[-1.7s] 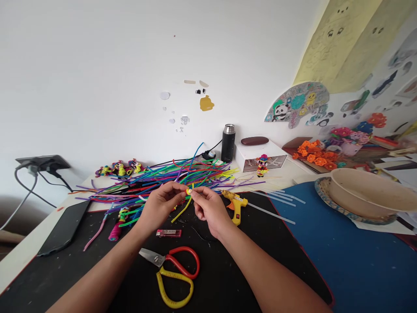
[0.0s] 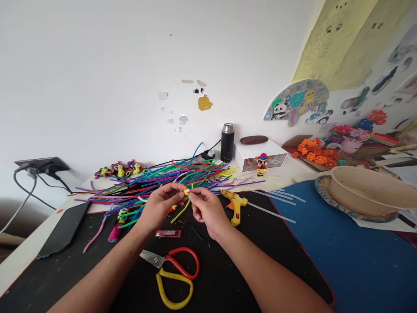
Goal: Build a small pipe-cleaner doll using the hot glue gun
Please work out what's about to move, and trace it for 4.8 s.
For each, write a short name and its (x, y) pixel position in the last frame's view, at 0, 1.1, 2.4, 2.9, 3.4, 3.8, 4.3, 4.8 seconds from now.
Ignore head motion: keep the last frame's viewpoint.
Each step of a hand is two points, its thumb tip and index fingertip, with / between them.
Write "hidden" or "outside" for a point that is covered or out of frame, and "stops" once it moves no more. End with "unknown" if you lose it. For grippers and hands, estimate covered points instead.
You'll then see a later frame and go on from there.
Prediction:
yellow pipe cleaner with red and yellow coiled end: (188, 193) (179, 192) (185, 196) (186, 196) (186, 197) (183, 192) (189, 194) (190, 192)
left hand: (186, 193)/(186, 190) (177, 189)/(178, 187) (184, 191)/(183, 193) (184, 191)/(185, 194) (185, 192)/(186, 194) (180, 189)/(180, 187) (183, 191)/(184, 189) (186, 192)/(187, 190)

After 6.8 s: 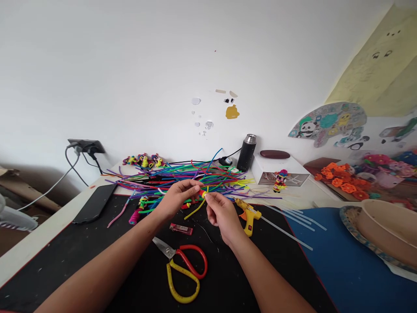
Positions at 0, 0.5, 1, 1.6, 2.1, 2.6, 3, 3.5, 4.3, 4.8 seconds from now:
yellow pipe cleaner with red and yellow coiled end: (205, 196) (204, 195) (203, 197) (205, 196) (213, 186) (214, 187) (213, 189) (211, 190) (207, 177) (202, 179)
magenta and green pipe-cleaner doll body: (137, 212) (137, 212) (137, 212) (129, 205) (203, 209) (207, 211) stops
left hand: (202, 186)/(203, 186) (130, 189)/(127, 186) (142, 216)/(133, 222) (126, 214)/(120, 219) (201, 215)/(195, 216) (211, 224)/(198, 224) (211, 226)/(199, 227) (208, 200)/(204, 202) (208, 174)/(205, 177) (203, 175)/(200, 175)
right hand: (206, 193)/(205, 200) (206, 192)/(206, 199) (205, 194)/(206, 202) (206, 193)/(207, 200) (218, 185)/(218, 192) (218, 185)/(218, 193) (217, 186)/(215, 194) (214, 187)/(213, 195) (213, 189)/(210, 195) (231, 212)/(231, 218)

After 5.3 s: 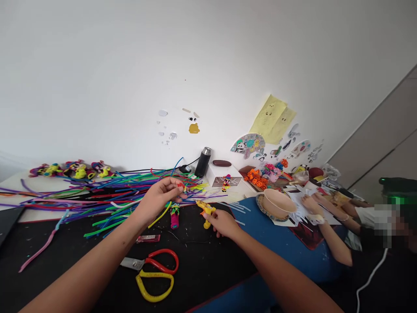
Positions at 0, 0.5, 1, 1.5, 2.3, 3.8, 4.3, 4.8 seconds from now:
yellow pipe cleaner with red and yellow coiled end: (182, 188) (179, 191) (174, 186) (173, 189) stops
yellow hot glue gun: (208, 211) (210, 206) (202, 196) (198, 189) (194, 192) stops
left hand: (188, 187)/(182, 187) (187, 188)/(182, 189) (179, 184)/(173, 186) (175, 186)/(168, 190) (176, 187)/(171, 189) stops
right hand: (204, 215)/(211, 223) (206, 209)/(209, 215) (201, 196)/(196, 202) (197, 188)/(189, 191) (194, 192)/(186, 202) (191, 195)/(189, 210) (192, 194)/(191, 212) (191, 194)/(191, 214)

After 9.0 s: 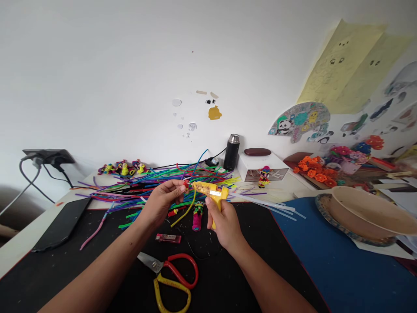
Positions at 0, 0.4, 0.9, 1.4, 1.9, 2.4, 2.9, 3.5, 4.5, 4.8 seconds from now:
yellow pipe cleaner with red and yellow coiled end: (190, 187) (190, 187) (189, 187) (189, 186) (189, 186) (189, 185) (190, 186) (188, 190) (193, 199) (198, 205)
yellow hot glue gun: (213, 194) (212, 194) (211, 195) (212, 194) (213, 194) (213, 193) (214, 193) (224, 193) (232, 229) (243, 230)
left hand: (188, 186)/(185, 187) (189, 187)/(185, 187) (188, 188)/(185, 186) (187, 186)/(185, 187) (187, 186)/(185, 188) (186, 186)/(183, 188) (187, 187)/(184, 189) (187, 188)/(187, 189) (195, 201)/(195, 201) (201, 206)/(200, 206)
right hand: (206, 195)/(210, 221) (205, 196)/(210, 221) (205, 198)/(209, 222) (206, 197)/(209, 221) (206, 197)/(209, 221) (206, 195)/(210, 218) (207, 195)/(210, 218) (224, 190)/(214, 200) (228, 228)/(234, 254) (213, 220)/(217, 229)

